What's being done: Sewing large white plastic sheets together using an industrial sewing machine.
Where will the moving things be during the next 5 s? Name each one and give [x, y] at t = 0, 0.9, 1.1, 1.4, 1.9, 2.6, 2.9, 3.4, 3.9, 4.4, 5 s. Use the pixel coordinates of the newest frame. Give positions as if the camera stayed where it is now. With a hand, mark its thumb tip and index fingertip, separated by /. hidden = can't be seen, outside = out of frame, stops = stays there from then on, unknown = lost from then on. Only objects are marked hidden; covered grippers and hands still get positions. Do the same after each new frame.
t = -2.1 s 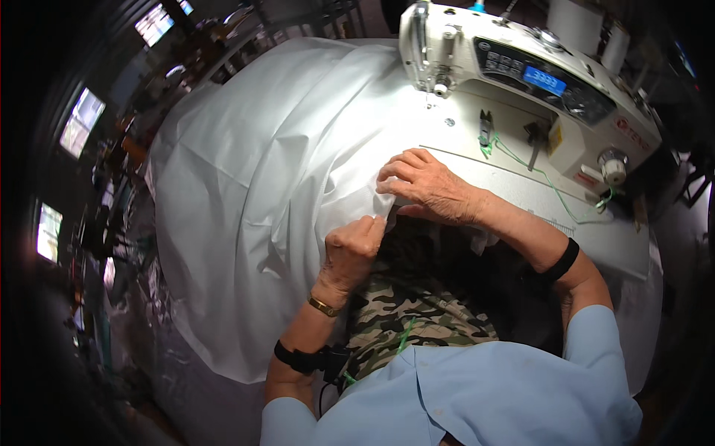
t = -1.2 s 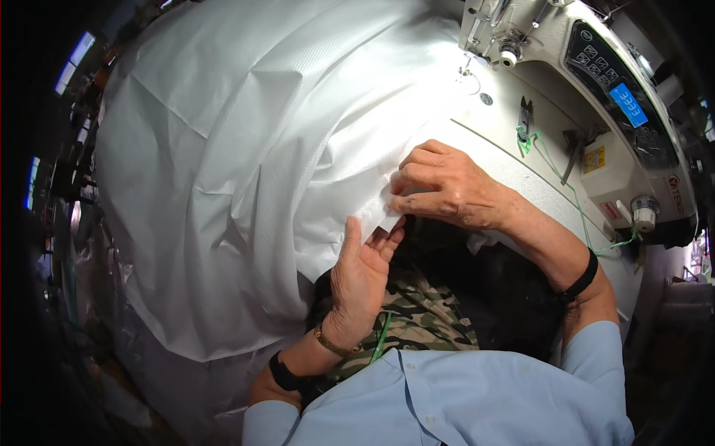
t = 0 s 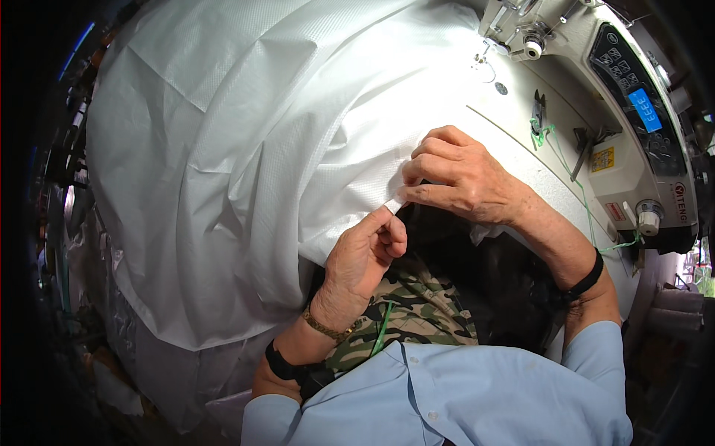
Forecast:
large white plastic sheet: [257, 145] [258, 153] [260, 153] [259, 152] [260, 153] [250, 133] [250, 132] [260, 114] [290, 85] [276, 72] [265, 72]
left hand: [379, 203]/[391, 223] [382, 198]/[392, 242] [385, 203]/[400, 235] [388, 208]/[412, 220] [384, 208]/[411, 228] [386, 218]/[388, 190] [387, 214]/[391, 206] [405, 222]/[401, 223] [410, 207]/[410, 215] [413, 171]/[418, 174] [451, 106]/[456, 107]
right hand: [417, 202]/[410, 192] [413, 206]/[422, 202] [415, 210]/[414, 200] [411, 205]/[415, 197] [411, 207]/[419, 195] [415, 210]/[425, 205] [428, 182]/[428, 167] [434, 146]/[441, 143] [433, 114]/[451, 97] [432, 126]/[458, 99] [466, 101]/[462, 86]

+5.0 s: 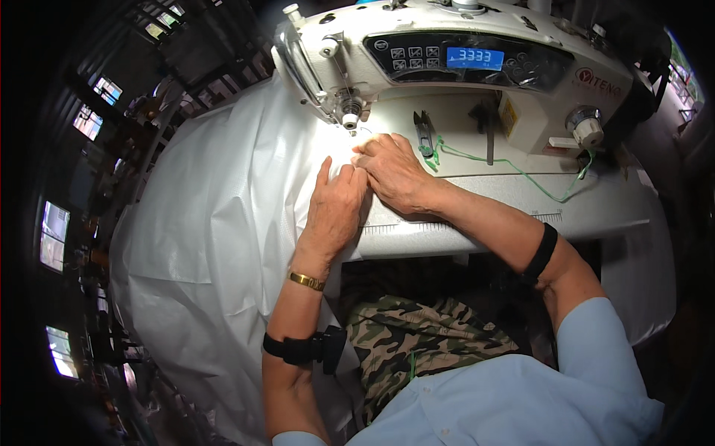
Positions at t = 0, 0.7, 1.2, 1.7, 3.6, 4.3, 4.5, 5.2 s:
thread snips with green cord: [425, 134] [425, 134] [425, 134] [425, 134] [425, 134] [422, 124] [412, 138] [351, 159]
left hand: [354, 189]/[357, 187] [352, 230]/[354, 217] [350, 220]/[356, 204] [353, 183]/[351, 178] [346, 177]/[347, 172] [325, 151]/[324, 149] [314, 159]/[313, 154] [318, 187]/[317, 177]
right hand: [364, 173]/[357, 161] [368, 168]/[358, 176] [367, 183]/[359, 175] [362, 179]/[360, 165] [365, 132]/[373, 134] [413, 143]/[424, 126] [414, 155]/[417, 140] [358, 171]/[371, 161]

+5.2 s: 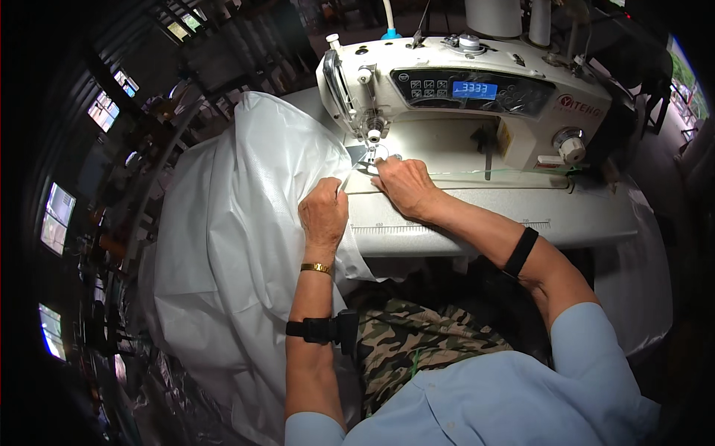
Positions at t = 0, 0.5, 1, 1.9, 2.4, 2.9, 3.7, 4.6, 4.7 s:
large white plastic sheet: [246, 245] [238, 267] [235, 277] hidden hidden hidden hidden hidden hidden
thread snips with green cord: [370, 169] [399, 163] [407, 154] [414, 154] [428, 151] [439, 145] [431, 147] [420, 165] [420, 165]
white plastic sheet: hidden hidden [230, 286] [230, 286] [230, 286] [225, 279] [229, 284] [339, 360] [355, 346]
left hand: [338, 192]/[338, 184] [342, 189]/[338, 186] [260, 244]/[211, 240] outside [254, 371]/[252, 368] [257, 311]/[250, 311] [249, 327]/[252, 329] [340, 442]/[341, 443] [343, 437]/[344, 438]
right hand: [374, 181]/[387, 173] [400, 175]/[412, 170] [415, 161]/[422, 149] [415, 157]/[424, 147] [430, 158]/[433, 145] [451, 147]/[453, 137] [450, 147]/[445, 131] [397, 288]/[384, 284] [407, 287]/[394, 285]

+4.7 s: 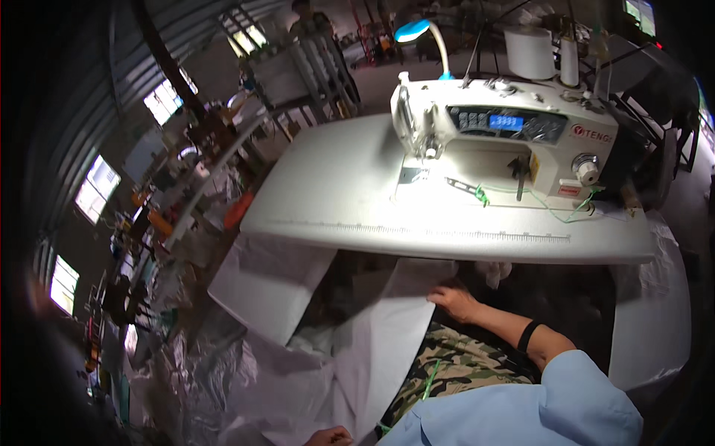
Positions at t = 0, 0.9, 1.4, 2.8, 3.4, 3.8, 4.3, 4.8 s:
white plastic sheet: [385, 340] [406, 324] [422, 315] [422, 319] [398, 332] [398, 332] [396, 332] [416, 321]
white plastic sheet: [651, 314] [651, 314] [651, 314] [660, 306] [661, 305] [659, 298] [655, 294] [663, 298]
left hand: [349, 434]/[350, 436] [428, 341]/[421, 344] [414, 333]/[411, 339] [415, 337]/[411, 343] [428, 341]/[424, 344] [430, 340]/[425, 342] [431, 341]/[426, 344] [418, 334]/[414, 340]
right hand: [440, 302]/[429, 299] [451, 346]/[451, 342] [443, 337]/[442, 333] [656, 319]/[657, 323] [662, 317]/[666, 314] [670, 309]/[676, 306] [689, 301]/[697, 296] [701, 272]/[705, 272]

